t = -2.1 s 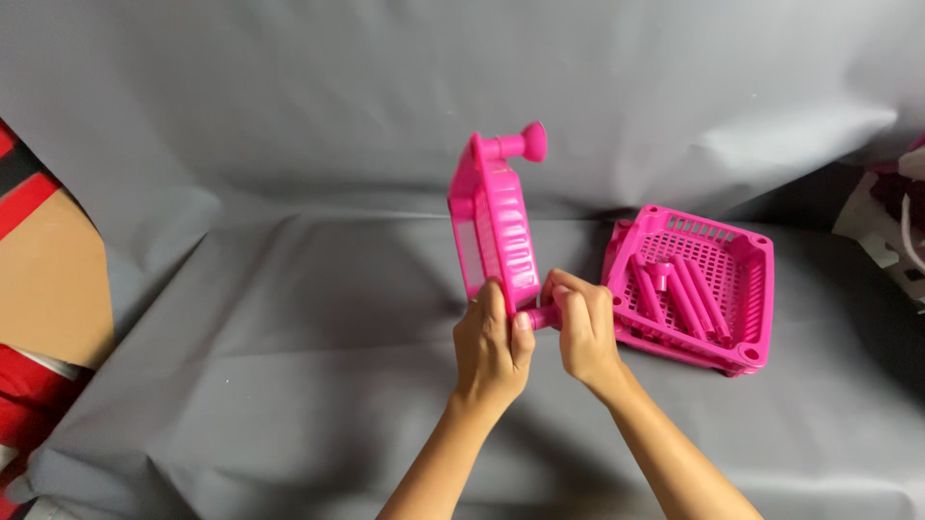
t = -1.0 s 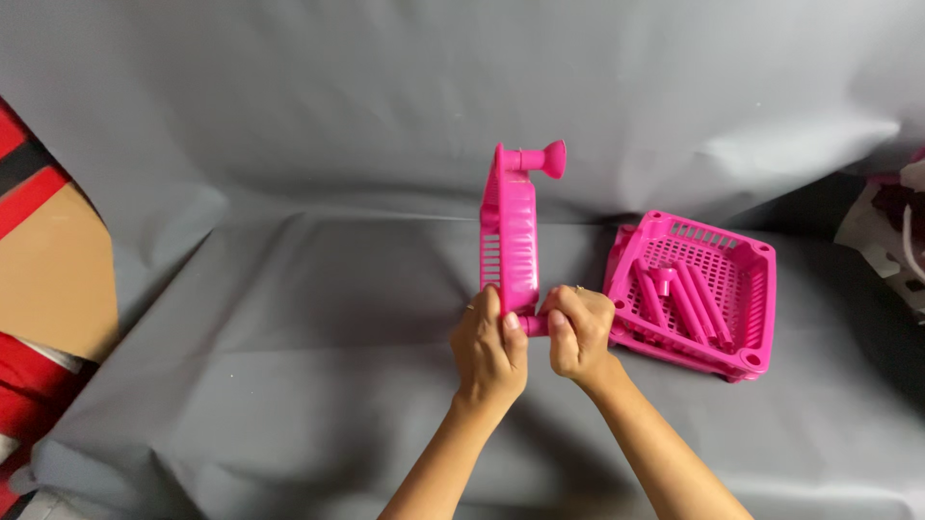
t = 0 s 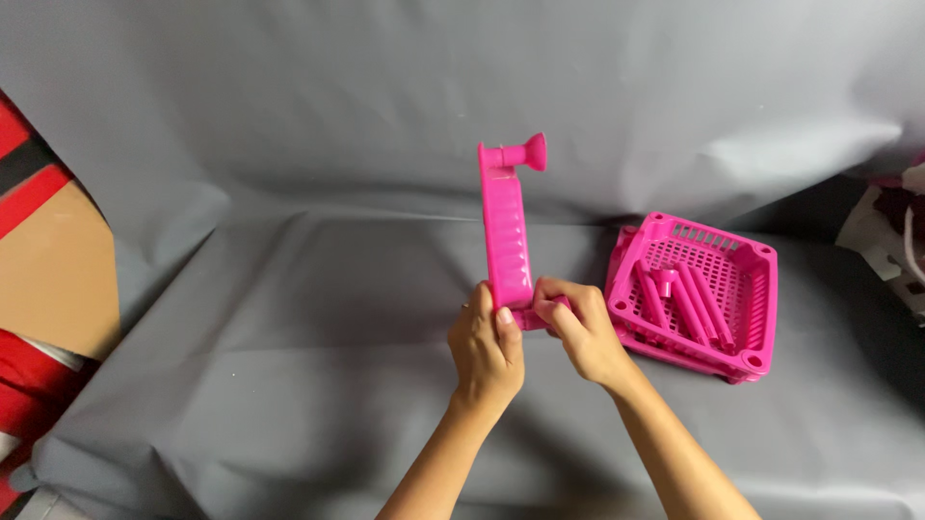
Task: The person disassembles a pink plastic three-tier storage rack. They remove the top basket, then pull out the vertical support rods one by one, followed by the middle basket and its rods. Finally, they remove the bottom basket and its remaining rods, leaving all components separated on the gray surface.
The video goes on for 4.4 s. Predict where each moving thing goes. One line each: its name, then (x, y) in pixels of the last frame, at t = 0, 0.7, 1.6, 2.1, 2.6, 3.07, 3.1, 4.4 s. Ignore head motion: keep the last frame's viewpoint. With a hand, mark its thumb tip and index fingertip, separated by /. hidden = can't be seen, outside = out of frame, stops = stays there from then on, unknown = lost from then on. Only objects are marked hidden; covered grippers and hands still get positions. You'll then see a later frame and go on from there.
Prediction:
pink plastic basket tray: (504, 234) (518, 239) (515, 250) (527, 266) (528, 227) (491, 182) (496, 181) (522, 182)
pink flared plastic foot: (541, 316) (559, 328) (655, 315) stops
pink flared plastic foot: (528, 152) (553, 161) (542, 164) (599, 197) (560, 287) (544, 317) (542, 320) (538, 331)
pink flared plastic foot: hidden hidden hidden hidden (536, 105) (508, 40) (515, 43) (576, 55)
left hand: (507, 304)/(508, 294) (510, 310)/(507, 294) (510, 322)/(511, 302) (548, 357)/(530, 342) (522, 296)/(533, 298) (520, 307)/(521, 284) (516, 308)/(520, 283) (509, 305)/(516, 295)
right hand: (542, 306)/(545, 317) (544, 335)/(562, 318) (665, 251)/(663, 266) (629, 159)/(609, 195) (582, 267)/(570, 275) (558, 289)/(548, 309) (558, 290)/(553, 312) (552, 306)/(532, 311)

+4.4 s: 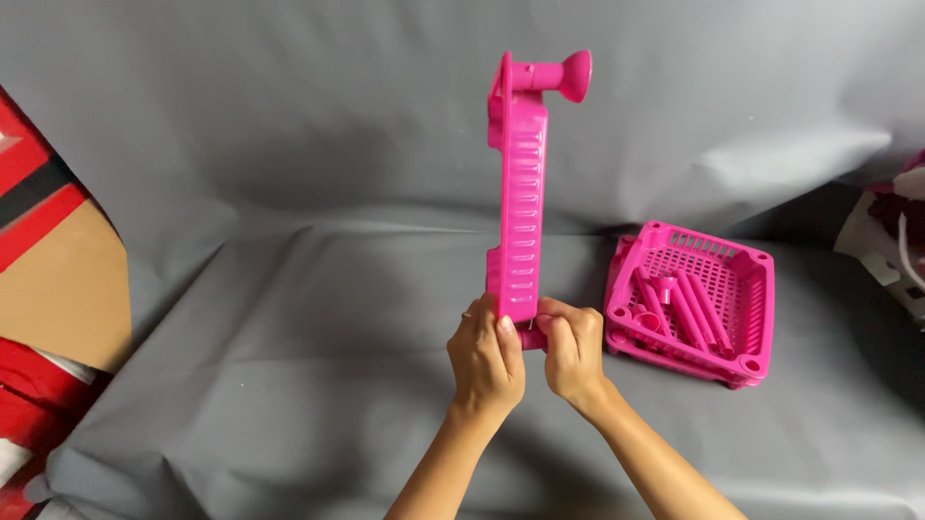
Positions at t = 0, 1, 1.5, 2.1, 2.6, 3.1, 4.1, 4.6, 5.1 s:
pink plastic basket tray: (517, 195) (517, 204) (506, 207) (505, 214) (490, 210) (490, 230) (545, 246) (497, 249) (475, 228)
pink flared plastic foot: (536, 338) (535, 333) (530, 339) (530, 336) (532, 331) (618, 259) (637, 286) (651, 305) (651, 305)
pink flared plastic foot: (565, 75) (551, 83) (544, 89) (531, 105) (511, 100) (498, 119) (609, 177) (547, 300) (532, 323)
left hand: (507, 313)/(514, 303) (497, 299)/(513, 302) (496, 309)/(509, 304) (494, 304)/(507, 311) (496, 305)/(501, 302) (488, 303)/(504, 298) (521, 346)/(520, 337) (501, 301)/(513, 283) (507, 333)/(480, 289)
right hand: (549, 314)/(529, 319) (546, 336)/(549, 331) (543, 311)/(536, 311) (543, 316)/(542, 320) (544, 307)/(530, 317) (632, 262)/(632, 262) (629, 149)/(616, 170) (541, 290)/(542, 292) (543, 300)/(535, 315)

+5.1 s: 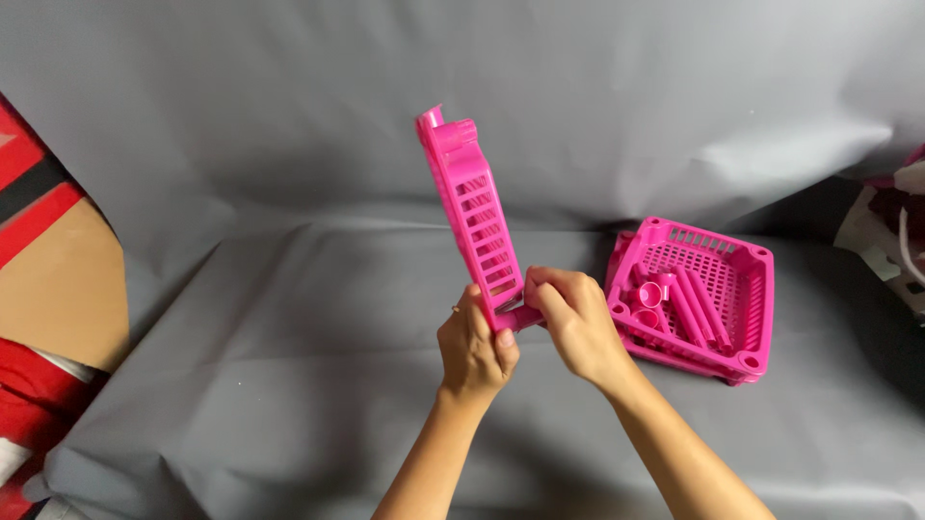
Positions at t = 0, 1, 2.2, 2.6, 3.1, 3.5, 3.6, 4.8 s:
pink plastic basket tray: (471, 220) (472, 231) (486, 235) (517, 244) (492, 237) (512, 242) (498, 238) (505, 263)
pink flared plastic foot: (529, 313) (523, 314) (521, 320) (525, 332) (535, 327) (530, 330) (526, 327) (653, 291)
left hand: (504, 323)/(476, 280) (499, 303)/(486, 286) (491, 300)/(486, 302) (497, 306)/(499, 311) (498, 306)/(484, 310) (493, 306)/(500, 310) (497, 311)/(492, 299) (519, 354)/(488, 332)
right hand: (539, 291)/(531, 306) (531, 287)/(511, 304) (535, 295)/(521, 310) (533, 325)/(537, 328) (542, 278)/(529, 322) (545, 314)/(537, 320) (548, 288)/(539, 309) (643, 297)/(661, 274)

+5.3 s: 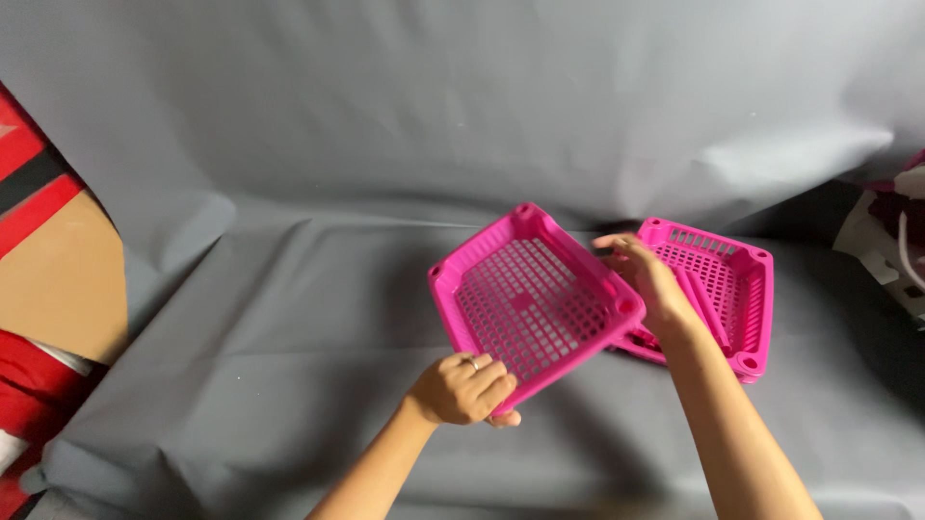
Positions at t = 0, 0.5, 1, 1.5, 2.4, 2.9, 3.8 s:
pink plastic basket tray: (532, 303) (508, 272) (493, 235) (488, 228) (488, 242) (474, 260) (481, 254)
pink flared plastic foot: (654, 295) (654, 295) (654, 295) (654, 295) (694, 255) (644, 268) (527, 311)
left hand: (523, 417)/(502, 377) (478, 368)/(488, 335) (486, 338)/(492, 331) (497, 324)/(497, 318) (512, 330)/(508, 326) (505, 329)/(475, 296) (508, 338)/(487, 304)
right hand: (621, 245)/(598, 244) (565, 287)/(575, 255) (643, 272)/(656, 297) (697, 288)/(715, 264) (707, 263)/(685, 236) (665, 276)/(645, 247) (547, 331)/(541, 293)

